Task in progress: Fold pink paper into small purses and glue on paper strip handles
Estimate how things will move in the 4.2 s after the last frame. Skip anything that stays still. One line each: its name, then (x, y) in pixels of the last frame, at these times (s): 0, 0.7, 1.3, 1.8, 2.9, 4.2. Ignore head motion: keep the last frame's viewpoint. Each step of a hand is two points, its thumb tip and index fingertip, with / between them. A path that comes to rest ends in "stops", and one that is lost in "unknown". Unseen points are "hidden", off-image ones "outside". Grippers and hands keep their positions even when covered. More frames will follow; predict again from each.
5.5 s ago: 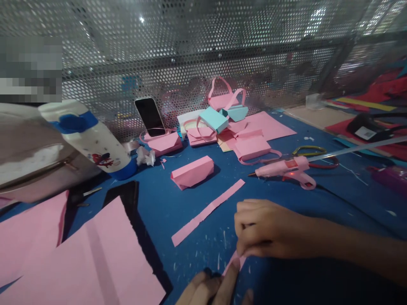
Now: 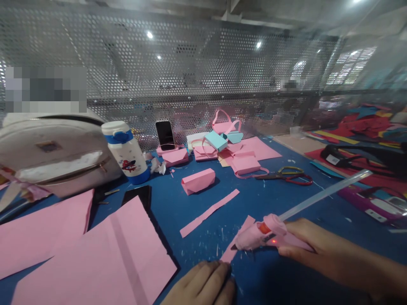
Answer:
pink hot glue gun: (266, 234) (266, 232) (266, 235) (267, 234) (275, 219) (294, 184)
right hand: (276, 248)/(261, 238) (277, 245)/(261, 234) (277, 249)/(262, 240) (277, 247)/(265, 243) (281, 236)/(279, 242) (323, 210)/(313, 196)

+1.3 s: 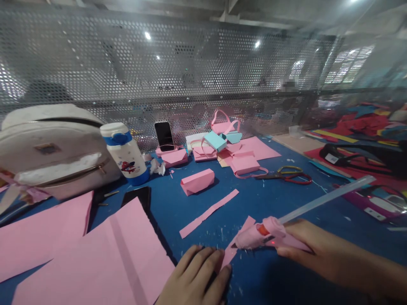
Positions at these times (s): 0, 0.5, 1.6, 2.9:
pink hot glue gun: (265, 235) (266, 234) (274, 219) (293, 184)
right hand: (276, 249)/(261, 239) (276, 246)/(264, 243) (279, 236)/(278, 242) (321, 209)/(312, 196)

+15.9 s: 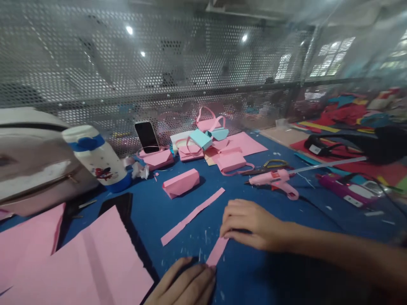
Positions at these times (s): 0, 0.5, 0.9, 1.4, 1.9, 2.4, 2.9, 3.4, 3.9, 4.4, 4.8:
pink hot glue gun: (275, 180) (275, 180) (274, 182) (250, 219) (230, 232) (254, 186) (277, 181) stops
short pink paper strip: (219, 247) (217, 255) (215, 258) (209, 259) (206, 261) (211, 251) (215, 252) (215, 250) (214, 247) (213, 250) (212, 254)
right hand: (225, 236)/(222, 240) (299, 199)/(295, 194) (278, 196)/(277, 196) (256, 234)/(256, 233) (237, 245)/(244, 246) (254, 196)/(257, 202) (274, 192)/(274, 194) (277, 253)/(256, 230) (234, 244)/(227, 233) (255, 244)/(240, 224) (290, 199)/(288, 190)

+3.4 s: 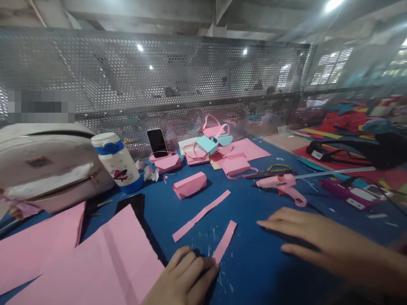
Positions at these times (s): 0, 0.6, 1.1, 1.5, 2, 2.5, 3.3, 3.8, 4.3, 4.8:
pink hot glue gun: (281, 183) (281, 183) (281, 183) (281, 183) (258, 205) (234, 230) (235, 230) (244, 223) (253, 211) (260, 201)
short pink paper strip: (225, 242) (223, 241) (223, 243) (222, 244) (220, 244) (214, 251) (213, 251) (216, 246) (218, 244) (219, 243)
right hand: (281, 246)/(261, 226) (241, 241)/(234, 231) (261, 241)/(246, 222) (293, 200)/(291, 192) (262, 215)/(263, 224) (239, 239)/(254, 250) (240, 239)/(258, 256) (249, 234)/(261, 243) (258, 220)/(269, 230) (266, 211)/(280, 222)

